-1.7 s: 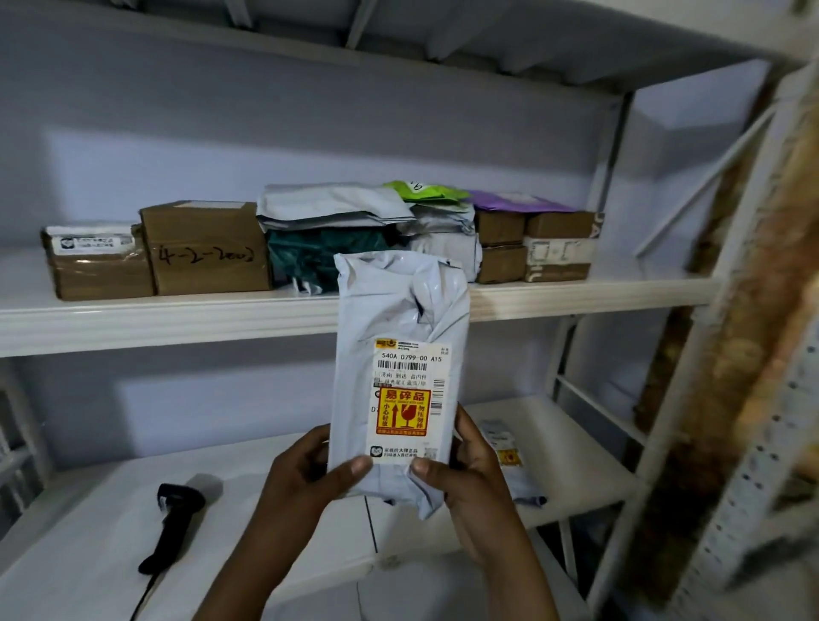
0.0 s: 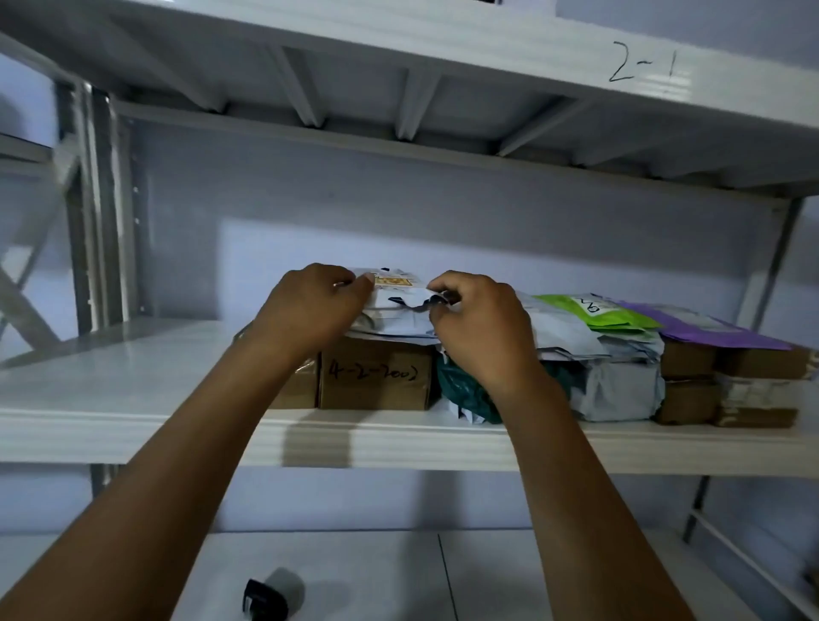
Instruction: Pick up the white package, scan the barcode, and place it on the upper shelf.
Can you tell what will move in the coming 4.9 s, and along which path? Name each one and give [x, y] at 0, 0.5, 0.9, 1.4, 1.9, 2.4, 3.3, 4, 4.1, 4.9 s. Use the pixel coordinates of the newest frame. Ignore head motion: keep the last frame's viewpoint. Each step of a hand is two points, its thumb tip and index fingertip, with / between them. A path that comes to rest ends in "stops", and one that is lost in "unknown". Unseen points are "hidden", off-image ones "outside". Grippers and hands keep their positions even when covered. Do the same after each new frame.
wide white mailer package with fragile sticker: [394, 301] [384, 313] [380, 317] [394, 321] [413, 327] hidden hidden hidden hidden hidden
narrow white mailer package with fragile sticker: outside outside outside outside outside outside [648, 620] [629, 618] outside [372, 619]
right hand: [436, 298]/[425, 281] [408, 276]/[406, 291] [411, 287]/[410, 304] [426, 267]/[420, 276] [625, 383]/[623, 411] [785, 522]/[779, 543] outside outside outside outside

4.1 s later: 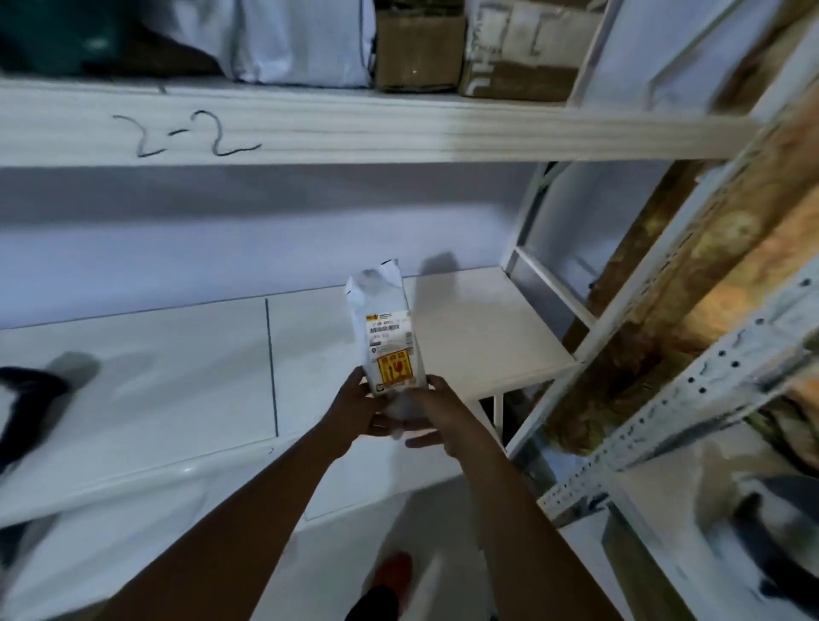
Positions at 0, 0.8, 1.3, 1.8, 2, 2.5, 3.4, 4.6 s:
narrow white mailer package with fragile sticker: [388, 343] [95, 376] outside outside outside outside outside outside
black corded barcode scanner: [26, 410] [26, 410] [26, 410] [24, 411] outside outside outside outside
left hand: [393, 400]/[388, 377] [57, 464]/[57, 436] outside outside outside outside outside outside
right hand: [396, 395]/[410, 381] [83, 463]/[80, 453] [4, 447]/[1, 450] outside/[25, 436] outside outside outside outside

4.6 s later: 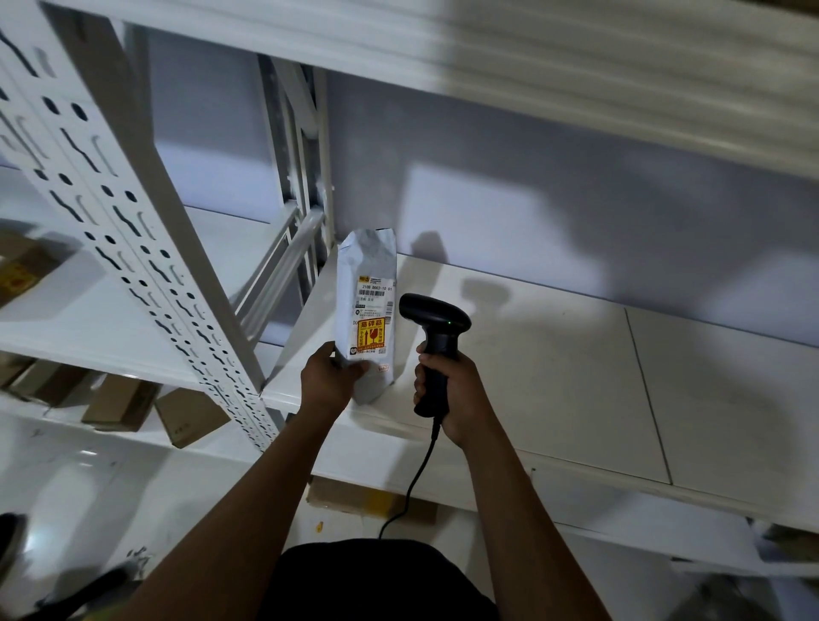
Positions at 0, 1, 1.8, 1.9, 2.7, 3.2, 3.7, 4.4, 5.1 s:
narrow white mailer package with fragile sticker: [367, 316] [366, 317] [361, 310] [366, 309] [472, 336] [597, 423] hidden hidden hidden
black corded barcode scanner: [436, 352] [437, 354] [456, 362] [454, 362] hidden hidden [482, 390] stops
left hand: [367, 364]/[351, 350] [367, 362]/[351, 351] [368, 359]/[358, 350] [371, 363]/[365, 350] [453, 394]/[457, 370] [527, 522]/[533, 453] unknown
right hand: [419, 362]/[416, 357] [418, 364]/[416, 360] [446, 379]/[441, 365] [447, 384]/[443, 366] [483, 385]/[475, 361] [566, 518]/[565, 455] unknown

